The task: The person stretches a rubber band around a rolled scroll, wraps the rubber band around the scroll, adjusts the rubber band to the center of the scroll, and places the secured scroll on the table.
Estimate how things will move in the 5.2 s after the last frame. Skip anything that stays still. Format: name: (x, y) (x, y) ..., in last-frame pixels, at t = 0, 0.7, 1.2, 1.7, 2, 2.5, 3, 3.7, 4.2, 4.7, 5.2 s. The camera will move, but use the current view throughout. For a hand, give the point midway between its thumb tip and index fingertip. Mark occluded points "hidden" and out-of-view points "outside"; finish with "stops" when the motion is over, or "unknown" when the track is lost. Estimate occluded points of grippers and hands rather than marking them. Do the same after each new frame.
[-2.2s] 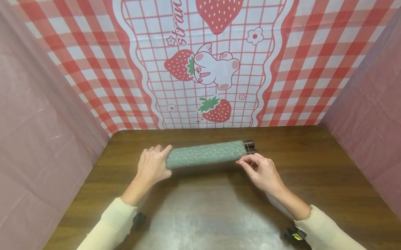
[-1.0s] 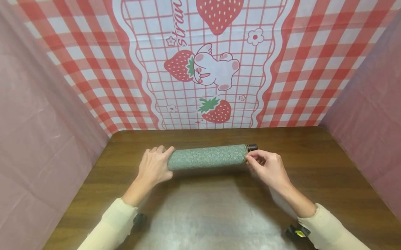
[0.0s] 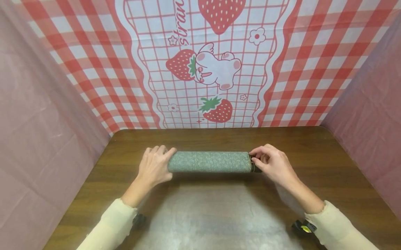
green patterned rolled scroll: (209, 162) (210, 165) (211, 166) (210, 166) (210, 167) (211, 173) (214, 176) (212, 172) (210, 167) (206, 164) (207, 162)
thin yellow rubber band: (252, 162) (254, 168) (255, 171) (256, 170) (256, 168) (257, 176) (260, 182) (258, 178) (256, 170) (250, 163) (248, 159)

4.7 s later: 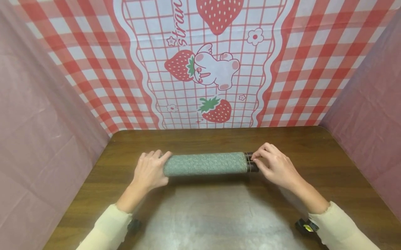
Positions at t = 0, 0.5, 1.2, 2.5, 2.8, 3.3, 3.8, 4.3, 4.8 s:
thin yellow rubber band: (249, 162) (247, 159) (246, 159) (245, 152) (245, 153) (246, 152) (247, 152) (247, 156) (248, 157)
right hand: (257, 160) (253, 161) (254, 163) (253, 165) (252, 166) (248, 166) (250, 165) (252, 164) (256, 164)

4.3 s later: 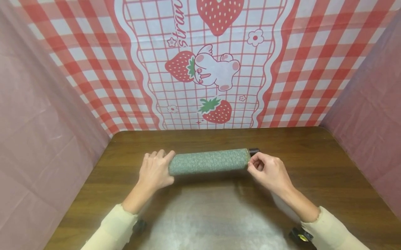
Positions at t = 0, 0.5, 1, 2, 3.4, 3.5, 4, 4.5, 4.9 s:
green patterned rolled scroll: (209, 161) (208, 162) (208, 166) (209, 171) (210, 176) stops
thin yellow rubber band: (247, 156) (248, 158) (250, 164) (252, 172) (255, 181) (255, 182) (255, 182) (255, 178) (252, 177)
right hand: (253, 165) (256, 165) (260, 161) (257, 169) (256, 166) (254, 167) (252, 167) (254, 164) (260, 161)

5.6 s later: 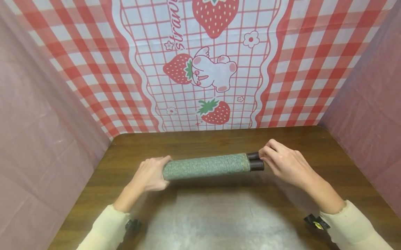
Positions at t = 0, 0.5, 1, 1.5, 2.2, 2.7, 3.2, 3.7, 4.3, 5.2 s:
green patterned rolled scroll: (207, 167) (207, 164) (204, 157) (204, 159) (207, 162) (205, 162) (204, 162) stops
thin yellow rubber band: (247, 162) (246, 155) (239, 141) (239, 143) (241, 146) (241, 146) (239, 146) (241, 148) (239, 148) (238, 154)
left hand: (174, 171) (182, 174) (182, 170) (184, 178) (185, 182) (182, 185) (180, 184) (181, 184) (179, 176) (177, 173)
right hand: (265, 157) (268, 154) (262, 155) (259, 153) (253, 151) (254, 151) (256, 154) (250, 161) (251, 162) (257, 162)

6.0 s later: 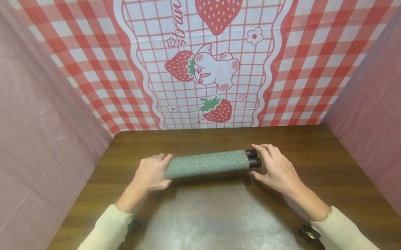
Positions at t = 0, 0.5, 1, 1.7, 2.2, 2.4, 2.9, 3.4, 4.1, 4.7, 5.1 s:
green patterned rolled scroll: (207, 163) (216, 165) (218, 163) (214, 163) (215, 167) (214, 164) (216, 160) (217, 160) (219, 165) (220, 169) (220, 169)
thin yellow rubber band: (244, 159) (255, 162) (257, 160) (256, 161) (256, 165) (256, 162) (258, 159) (259, 158) (260, 163) (259, 168) (259, 168)
left hand: (176, 167) (183, 166) (186, 164) (177, 165) (178, 166) (178, 166) (179, 161) (180, 162) (182, 166) stops
right hand: (256, 158) (257, 161) (261, 158) (256, 161) (253, 166) (255, 163) (254, 160) (259, 157) (262, 162) (260, 167) (260, 168)

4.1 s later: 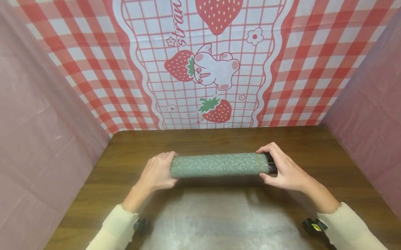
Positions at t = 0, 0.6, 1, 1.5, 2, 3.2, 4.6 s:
thin yellow rubber band: (259, 163) (259, 169) (258, 169) (258, 169) stops
right hand: (262, 163) (260, 168) stops

